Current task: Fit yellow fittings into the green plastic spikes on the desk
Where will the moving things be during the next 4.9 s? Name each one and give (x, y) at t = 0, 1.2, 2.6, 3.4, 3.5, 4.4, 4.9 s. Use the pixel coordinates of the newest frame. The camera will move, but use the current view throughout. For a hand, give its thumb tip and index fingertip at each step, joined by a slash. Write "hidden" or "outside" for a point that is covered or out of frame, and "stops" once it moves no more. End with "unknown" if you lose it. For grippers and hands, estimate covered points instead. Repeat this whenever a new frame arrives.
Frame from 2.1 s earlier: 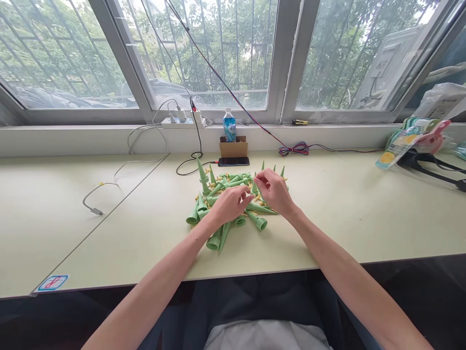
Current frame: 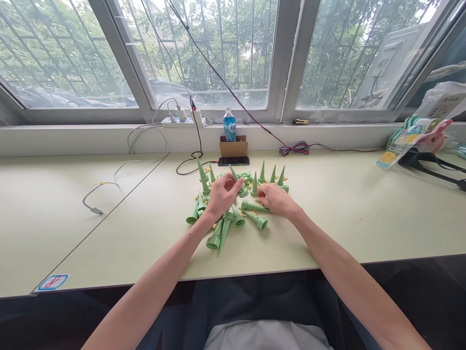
green plastic spike: (237, 182) (242, 188) (242, 197) stops
small yellow fitting: hidden hidden (248, 185) (245, 187) (245, 187) (245, 193) (242, 205)
left hand: (245, 180)/(234, 189) (247, 191)/(236, 198) (242, 180)/(238, 193) (244, 185)/(239, 198) (244, 186)/(239, 197) (245, 185)/(238, 196) (238, 177)/(236, 184)
right hand: (260, 199)/(261, 202) (259, 200)/(262, 201) (251, 184)/(253, 189) (248, 189)/(252, 195) (248, 189)/(251, 195) (248, 196)/(254, 202) (246, 208)/(250, 215)

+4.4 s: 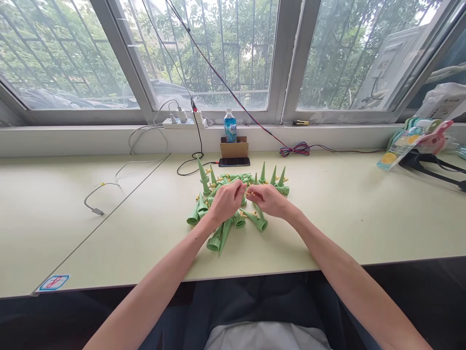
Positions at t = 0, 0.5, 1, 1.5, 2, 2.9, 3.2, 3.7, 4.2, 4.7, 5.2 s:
green plastic spike: (243, 200) (243, 200) (243, 200) (242, 192) (242, 191) (238, 183) stops
small yellow fitting: (246, 193) (243, 205) (243, 207) hidden hidden (248, 189) stops
left hand: (245, 186)/(239, 197) (238, 177)/(237, 185) (245, 186)/(243, 183) (245, 192)/(239, 197) (245, 194)/(238, 199) (242, 184)/(238, 190) (243, 185)/(240, 191) stops
right hand: (249, 197)/(255, 203) (247, 209)/(250, 216) (245, 210)/(245, 217) (246, 209)/(247, 217) (247, 208)/(247, 216) (250, 190)/(249, 193) (250, 192)/(250, 195) (250, 192)/(250, 195) (250, 192)/(250, 196) stops

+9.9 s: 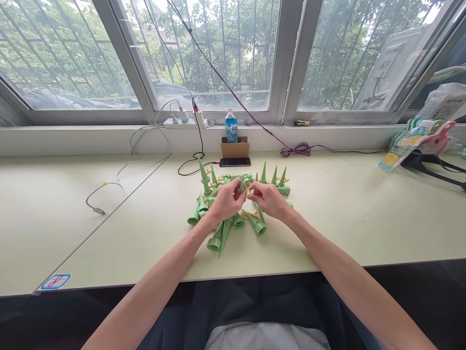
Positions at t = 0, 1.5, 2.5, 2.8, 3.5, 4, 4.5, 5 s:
right hand: (249, 196)/(249, 195) (248, 194)/(246, 192) (250, 189)/(257, 199) (253, 190)/(260, 199) (252, 187)/(257, 197) (253, 190)/(255, 196) (254, 189)/(256, 196) (252, 188)/(252, 194)

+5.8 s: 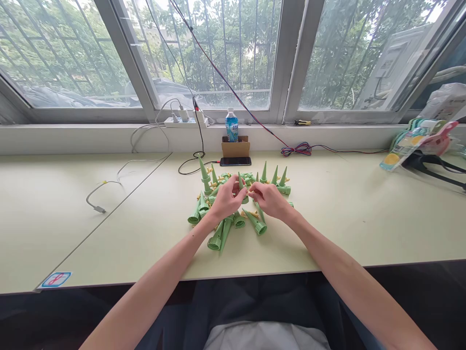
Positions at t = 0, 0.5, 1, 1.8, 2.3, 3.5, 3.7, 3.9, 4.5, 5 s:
right hand: (251, 192)/(253, 198) (253, 190)/(260, 200) (248, 195)/(247, 190) (249, 194)/(252, 197) (252, 191)/(262, 198) (253, 189)/(261, 201) (253, 188)/(258, 198) (251, 188)/(251, 192) (250, 193)/(252, 198) (252, 191)/(256, 201)

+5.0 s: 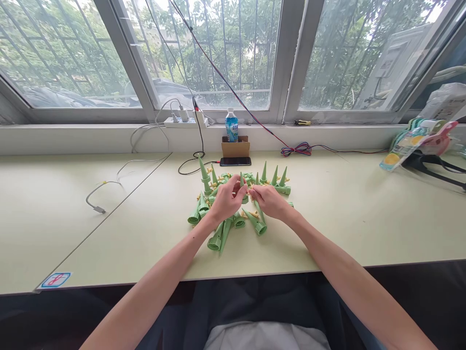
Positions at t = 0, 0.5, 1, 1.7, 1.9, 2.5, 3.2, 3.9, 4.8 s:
left hand: (249, 187)/(245, 188) (249, 186)/(245, 187) (243, 179)/(240, 183) (245, 182)/(243, 190) (248, 185)/(247, 190) (248, 183)/(245, 189) (246, 183)/(241, 190) (247, 182)/(245, 187) (246, 179)/(244, 187)
right hand: (252, 191)/(256, 202) (250, 188)/(256, 202) (246, 194)/(246, 193) (251, 191)/(258, 201) (252, 190)/(258, 201) (249, 189)/(253, 196) (248, 195)/(252, 201) (249, 189)/(255, 202) (253, 185)/(258, 196)

